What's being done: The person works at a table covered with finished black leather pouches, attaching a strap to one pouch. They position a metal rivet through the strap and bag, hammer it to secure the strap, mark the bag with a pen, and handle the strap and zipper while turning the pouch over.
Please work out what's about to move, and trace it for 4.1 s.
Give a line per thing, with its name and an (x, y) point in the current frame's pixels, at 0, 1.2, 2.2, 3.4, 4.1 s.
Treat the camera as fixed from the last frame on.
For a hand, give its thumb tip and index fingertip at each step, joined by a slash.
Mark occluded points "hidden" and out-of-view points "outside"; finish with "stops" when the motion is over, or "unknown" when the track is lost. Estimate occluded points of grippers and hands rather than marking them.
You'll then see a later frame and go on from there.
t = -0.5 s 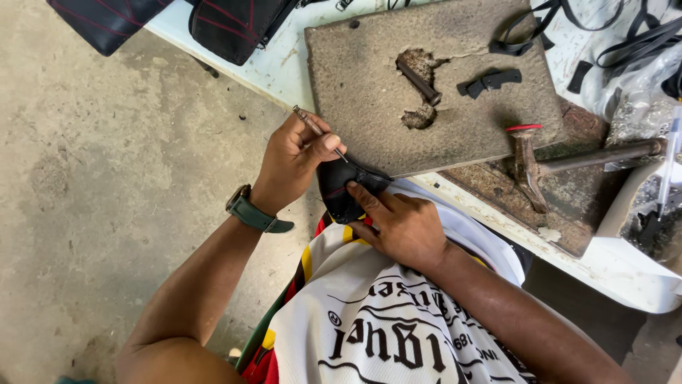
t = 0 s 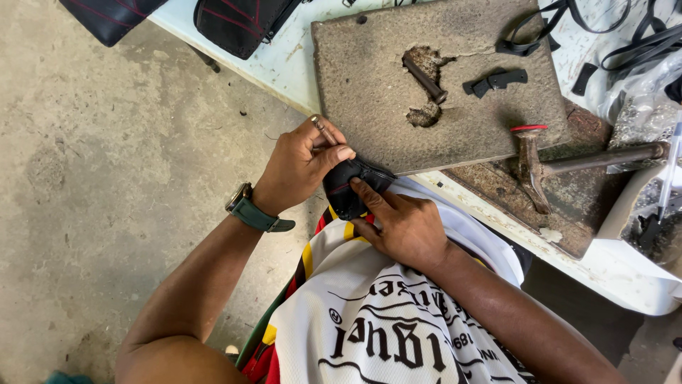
black leather pouch with red stitching: (353, 188) (355, 188) (354, 181) (347, 182) (350, 171)
thin metal punch: (330, 138) (340, 155) (342, 152) (324, 155) (330, 148)
metal hammer with red-rimmed face: (570, 163) (654, 117) (470, 115) (488, 104) (488, 104)
left hand: (349, 150)/(340, 144) (354, 168)/(350, 158) (350, 163)/(356, 154) (340, 162)/(340, 154) (346, 159)/(342, 144)
right hand: (356, 225)/(356, 178) (637, 135)/(633, 138) (485, 135)/(488, 108) (573, 248)/(625, 228) (342, 208)/(338, 200)

